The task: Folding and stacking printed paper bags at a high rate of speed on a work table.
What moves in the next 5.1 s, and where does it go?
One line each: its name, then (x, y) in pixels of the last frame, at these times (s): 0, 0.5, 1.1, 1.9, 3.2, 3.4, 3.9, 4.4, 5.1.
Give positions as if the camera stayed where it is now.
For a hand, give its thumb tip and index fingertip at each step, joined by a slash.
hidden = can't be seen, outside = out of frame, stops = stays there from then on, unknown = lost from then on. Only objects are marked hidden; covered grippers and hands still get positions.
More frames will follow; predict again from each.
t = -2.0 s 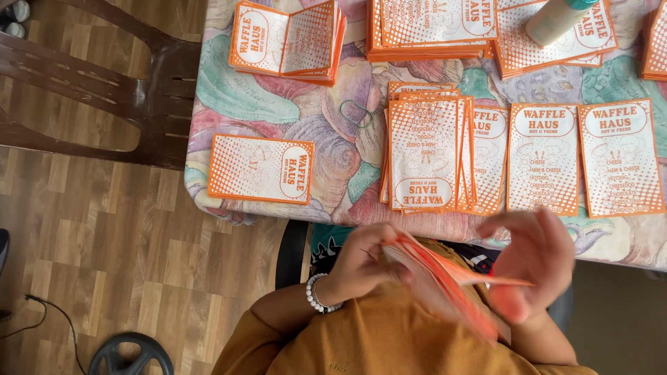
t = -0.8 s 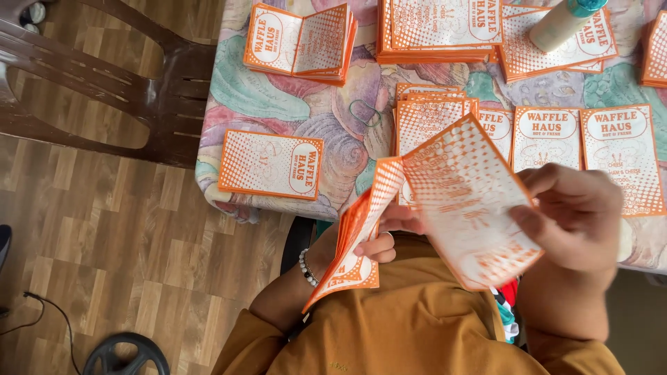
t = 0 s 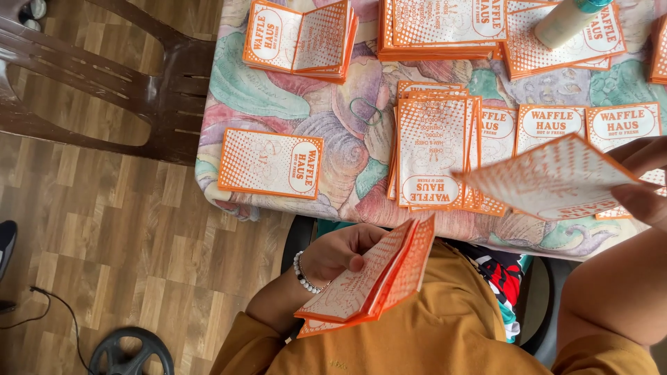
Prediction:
bunch of orange-and-white Waffle Haus paper bags: (370, 276) (388, 220) (399, 154) (350, 181) (398, 211) (421, 200) (429, 171) (436, 180) (432, 175)
loose pile of Waffle Haus paper bags: (435, 150) (435, 150) (449, 121) (469, 132) stops
left hand: (359, 267)/(396, 258) (379, 221)/(378, 206) (386, 148)/(385, 137) (347, 179)/(318, 148) (379, 211)/(374, 198) (391, 199)/(386, 191) (420, 201)/(385, 141) (380, 161)/(399, 145) (421, 199)/(401, 160)
right hand: (572, 198)/(571, 188) (422, 262)/(415, 242) (459, 169)/(492, 115) (432, 148)/(477, 120) (489, 168)/(500, 132) (439, 261)/(490, 153) (433, 195)/(472, 145) (433, 197)/(468, 149) (430, 199)/(441, 170)

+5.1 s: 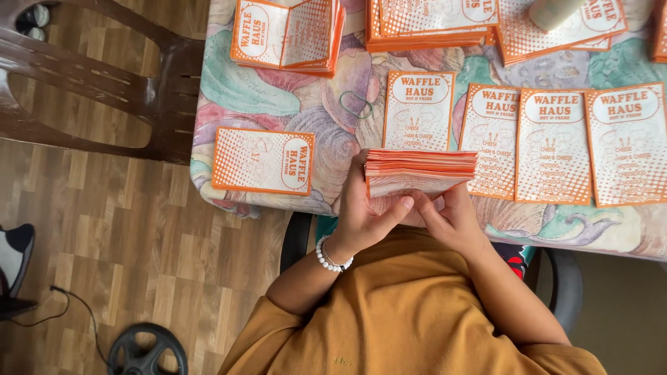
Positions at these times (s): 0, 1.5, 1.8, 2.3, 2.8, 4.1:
bunch of orange-and-white Waffle Haus paper bags: (419, 172) (379, 165) (375, 170) (379, 173) (364, 168) (367, 171)
left hand: (405, 196)/(385, 158) (365, 182)/(358, 172) (359, 180)/(351, 168) (359, 184)/(353, 175) (352, 179)/(345, 161) (354, 177)/(349, 163)
right hand: (420, 196)/(430, 166) (424, 178)/(446, 153) (435, 169)/(451, 159) (424, 185)/(422, 177) (450, 145)/(471, 127) (454, 142)/(475, 133)

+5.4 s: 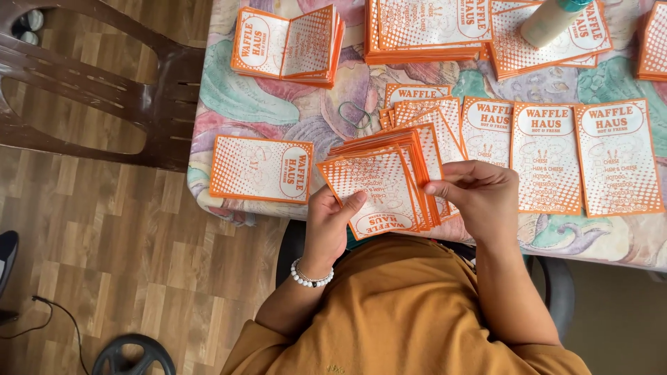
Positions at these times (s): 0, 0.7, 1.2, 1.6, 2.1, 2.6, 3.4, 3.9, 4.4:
bunch of orange-and-white Waffle Haus paper bags: (378, 182) (357, 185) (369, 191) (368, 187) (377, 183) (376, 183) (377, 187) (373, 183) (382, 193)
left hand: (364, 192)/(361, 185) (346, 186)/(343, 174) (359, 193)/(357, 181) (352, 190)/(347, 175) (361, 189)/(355, 176) (363, 191)/(357, 179) (363, 189)/(357, 180) (360, 187)/(354, 179) (370, 195)/(363, 183)
right hand: (418, 189)/(438, 170) (477, 142)/(474, 141) (417, 201)/(428, 188) (469, 142)/(503, 118) (426, 186)/(441, 169) (425, 188)/(431, 162) (416, 190)/(423, 168) (460, 144)/(478, 121) (429, 184)/(445, 176)

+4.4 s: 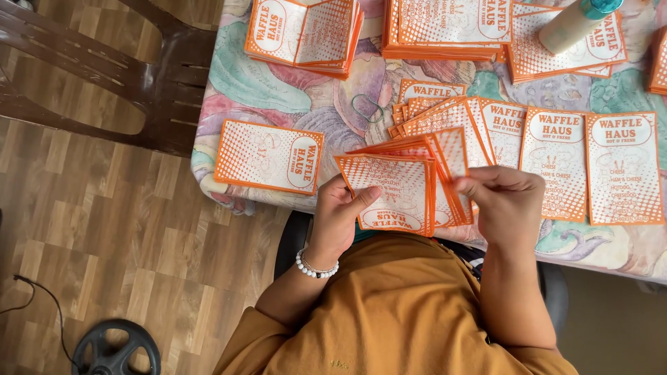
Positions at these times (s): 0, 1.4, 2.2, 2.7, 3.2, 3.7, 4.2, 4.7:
right hand: (441, 181)/(457, 174) (454, 164)/(462, 136) (432, 181)/(439, 160) (465, 150)/(494, 123) (479, 153)/(494, 137) (459, 179)/(481, 168) (429, 185)/(449, 154) (443, 184)/(449, 160)

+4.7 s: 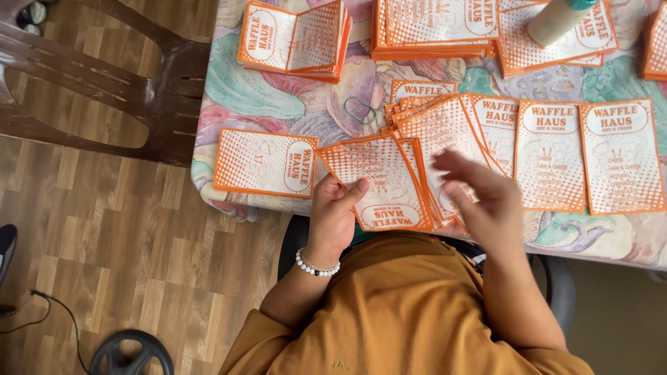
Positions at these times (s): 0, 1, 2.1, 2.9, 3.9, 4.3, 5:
bunch of orange-and-white Waffle Haus paper bags: (377, 182) (385, 183) (388, 189) (389, 210) (403, 245) (427, 245) (373, 273)
single Waffle Haus paper bag: hidden hidden hidden hidden (435, 239) (457, 234) (452, 255)
left hand: (369, 180)/(364, 168) (374, 184)/(370, 185) (375, 187)/(373, 184) (374, 195)/(371, 187) (367, 228)/(374, 231) (365, 224)/(393, 230) (377, 241)/(390, 256)
right hand: (433, 182)/(438, 158) (431, 179)/(446, 159) (449, 169)/(457, 161) (466, 200)/(473, 197) (458, 221)/(472, 226) (466, 223)/(479, 237) (468, 257)/(451, 246)

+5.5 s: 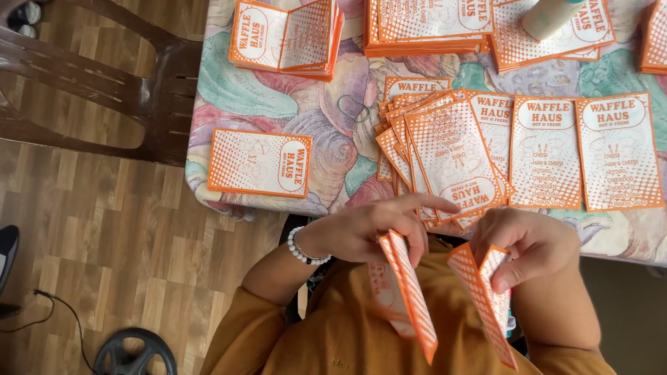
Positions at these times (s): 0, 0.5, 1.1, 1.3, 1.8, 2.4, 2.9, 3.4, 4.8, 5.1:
bunch of orange-and-white Waffle Haus paper bags: (404, 292) (411, 273) (434, 174) (428, 206) (433, 232) (364, 183) (257, 161) (255, 153) (260, 150) (260, 150)
loose pile of Waffle Haus paper bags: (448, 156) (448, 156) (448, 156) (448, 156) (448, 156) (448, 156) (448, 156) (448, 156) (419, 166) (415, 168)
single Waffle Haus paper bag: (486, 297) (514, 282) (625, 318) hidden hidden hidden hidden hidden hidden hidden
left hand: (397, 262)/(411, 267) (417, 244)/(413, 247) (426, 159)/(432, 142) (425, 163)/(414, 172) (410, 188)/(402, 185) (358, 177)/(353, 151) (246, 174)/(199, 156) (194, 191)/(135, 189) (387, 177)/(358, 138) (388, 177)/(359, 138)
right hand: (498, 288)/(488, 287) (546, 279)/(530, 281) outside (549, 232)/(550, 232) (441, 222)/(442, 219) (490, 128)/(502, 155) (267, 145)/(271, 130) (245, 146)/(241, 83) (416, 147)/(449, 111) (415, 150)/(430, 145)

